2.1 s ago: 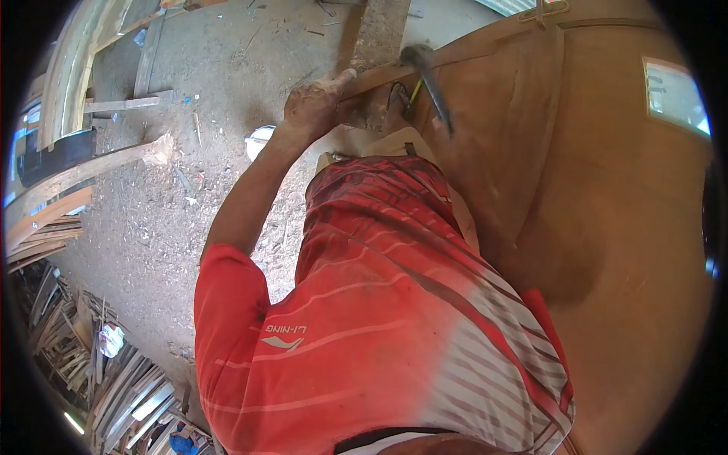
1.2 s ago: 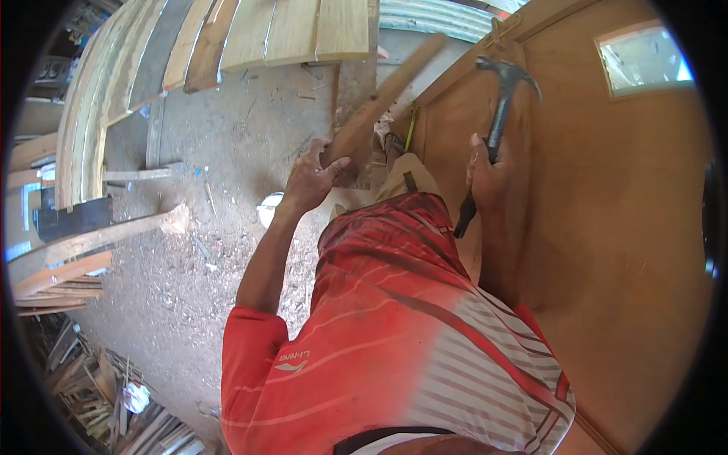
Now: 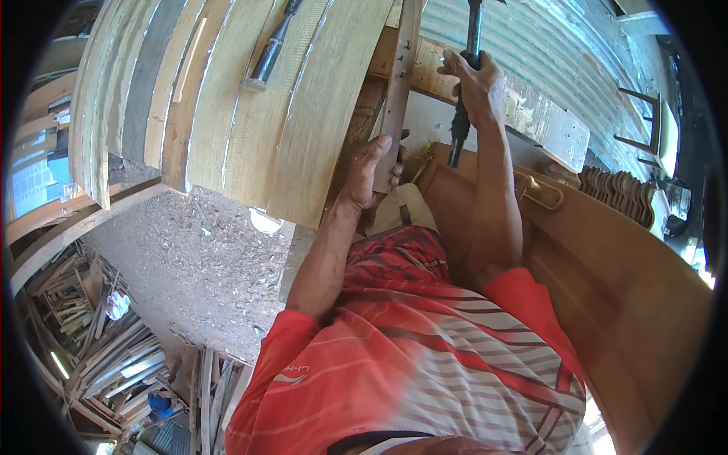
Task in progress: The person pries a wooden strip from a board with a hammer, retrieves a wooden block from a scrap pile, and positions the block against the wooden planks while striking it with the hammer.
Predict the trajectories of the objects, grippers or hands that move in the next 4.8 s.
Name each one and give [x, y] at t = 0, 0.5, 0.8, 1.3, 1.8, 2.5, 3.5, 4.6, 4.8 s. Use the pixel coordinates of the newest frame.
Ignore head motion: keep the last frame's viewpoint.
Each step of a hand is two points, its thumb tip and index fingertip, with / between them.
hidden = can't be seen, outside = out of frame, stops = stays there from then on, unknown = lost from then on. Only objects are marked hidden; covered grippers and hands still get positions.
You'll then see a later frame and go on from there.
claw hammer with black handle: [470, 63] [453, 42] [446, 39] [444, 36] [440, 35] [438, 35] [461, 72] [451, 85] [447, 88]
narrow wooden strip with nails: [400, 82] [393, 80] [391, 78] [389, 74] [387, 76] [384, 75] [391, 62] [385, 73] [385, 72]
left hand: [381, 137]/[404, 135] [352, 169]/[365, 154] [355, 163]/[368, 154] [353, 163]/[368, 151] [355, 158]/[369, 144] [349, 146]/[367, 150] [362, 143]/[370, 158] [355, 142]/[364, 153] [357, 142]/[365, 154]
right hand: [449, 54]/[458, 63] [428, 41]/[445, 48] [419, 38]/[437, 44] [417, 35]/[435, 41] [415, 31]/[430, 39] [414, 31]/[433, 40] [457, 84]/[460, 76] [446, 97]/[453, 78] [443, 99]/[450, 79]

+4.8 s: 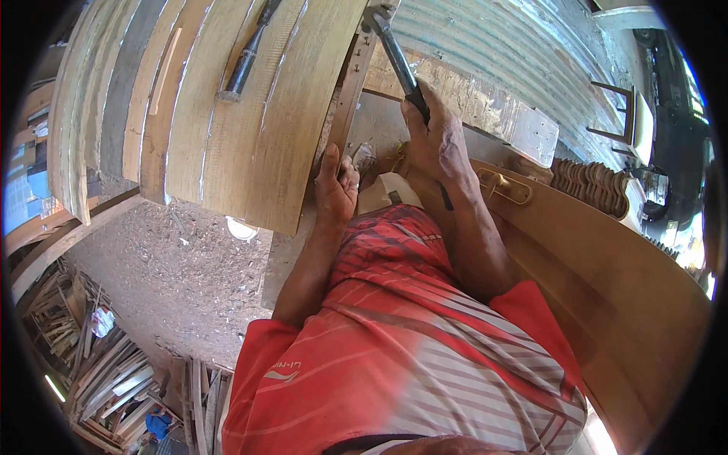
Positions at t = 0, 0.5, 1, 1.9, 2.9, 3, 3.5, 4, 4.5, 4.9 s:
claw hammer with black handle: [413, 93] [415, 92] [416, 97] [417, 96] [430, 77] [447, 57] [447, 59] [462, 62] [438, 74] [404, 99]
right hand: [409, 105]/[416, 85] [410, 104]/[420, 82] [410, 108]/[419, 86] [411, 107]/[418, 84] [425, 90]/[433, 62] [432, 77]/[441, 43] [437, 78]/[441, 54] [451, 74]/[447, 82] [431, 85]/[432, 91] [403, 102]/[412, 107]

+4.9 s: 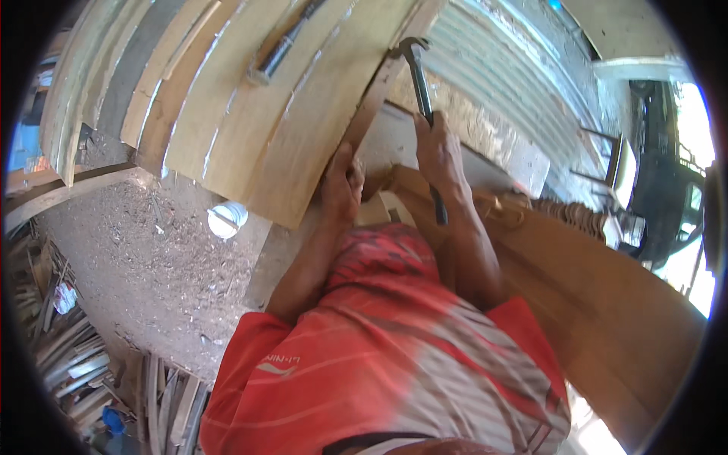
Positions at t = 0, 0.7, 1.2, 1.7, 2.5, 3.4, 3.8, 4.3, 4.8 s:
claw hammer with black handle: [425, 114] [445, 112] [436, 128] [473, 129] [474, 132] [442, 130] [404, 139] [413, 141] [449, 127]
left hand: [344, 143]/[348, 165] [343, 142]/[345, 168] [346, 143]/[348, 161] [346, 143]/[348, 163] [346, 144]/[355, 154] [345, 145]/[364, 146] [349, 143]/[360, 150] stops
right hand: [425, 116]/[430, 123] [437, 121]/[441, 128] [428, 142]/[433, 144] [449, 141]/[454, 147] [468, 139]/[464, 132] [441, 139]/[446, 149] [408, 150]/[417, 154] [413, 145]/[423, 148] [441, 131]/[447, 136]

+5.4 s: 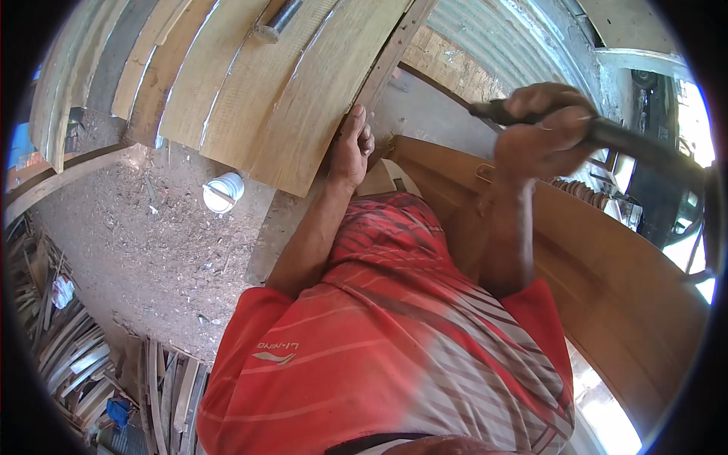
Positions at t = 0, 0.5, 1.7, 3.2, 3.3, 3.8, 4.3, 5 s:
claw hammer with black handle: [603, 134] [619, 129] [461, 79] [448, 108] [448, 108] [448, 108] [448, 108] hidden
left hand: [358, 108]/[365, 123] [357, 109]/[369, 115] [358, 116]/[370, 119] [273, 161]/[282, 166] [275, 162]/[282, 166] [276, 160]/[279, 166] [272, 171]/[278, 171] [212, 265]/[208, 262]
right hand: [541, 96]/[523, 95] [573, 92]/[543, 94] [456, 85]/[463, 93] [359, 140]/[379, 123] [345, 143]/[369, 132] [325, 148]/[348, 146] [324, 147]/[344, 142] [349, 238]/[350, 232]

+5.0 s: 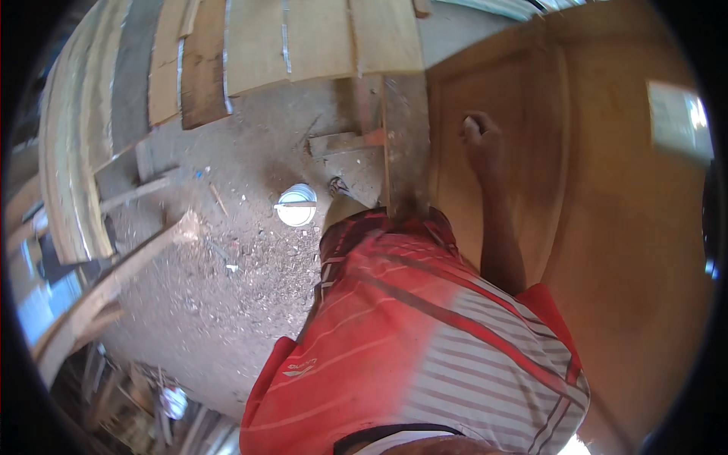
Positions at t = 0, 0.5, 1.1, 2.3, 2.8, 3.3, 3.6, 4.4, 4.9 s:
wooden wedge with smooth white side: hidden hidden hidden [595, 244] [595, 244] [597, 239] [600, 242] [603, 287] [589, 293]
wooden wedge with chipped white paint: hidden hidden hidden [610, 234] [610, 234] [610, 234] [610, 234] [610, 234] [591, 204]
left hand: [323, 270]/[317, 271] [277, 202]/[280, 208] [451, 372]/[453, 365] [520, 368]/[519, 356] [583, 276]/[579, 270] [591, 246]/[588, 233] [594, 249]/[588, 243] [608, 246]/[604, 238] [592, 199]/[588, 190]
right hand: [472, 124]/[468, 123] [422, 278]/[423, 280] [454, 386]/[453, 375] [395, 364]/[390, 364] [505, 374]/[501, 373] [529, 357]/[523, 357] [576, 309]/[573, 306] [598, 288]/[597, 283] [582, 300]/[580, 297]

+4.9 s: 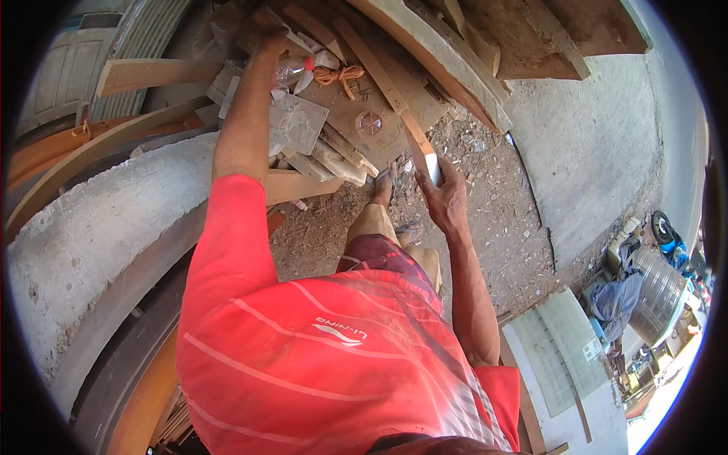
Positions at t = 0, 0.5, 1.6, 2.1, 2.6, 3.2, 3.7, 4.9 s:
wooden wedge with smooth white side: [422, 148] [424, 155] [322, 341] [220, 348] [155, 321] [108, 263] [97, 223] [91, 218]
wooden wedge with chipped white paint: [287, 34] [226, 40] [271, 356] [209, 366] [164, 344] [113, 275] [96, 236] [95, 225]
left hand: [286, 27]/[277, 26] [225, 46]/[216, 33] [285, 352]/[267, 339] [213, 365]/[210, 360] [180, 350]/[171, 338] [126, 284]/[129, 273] [104, 241]/[111, 234] [104, 228]/[109, 223]
right hand: [419, 174]/[429, 164] [425, 183]/[435, 170] [332, 341]/[334, 325] [230, 349]/[234, 341] [161, 319]/[161, 313] [114, 265]/[117, 254] [100, 221]/[104, 214] [96, 220]/[100, 209]

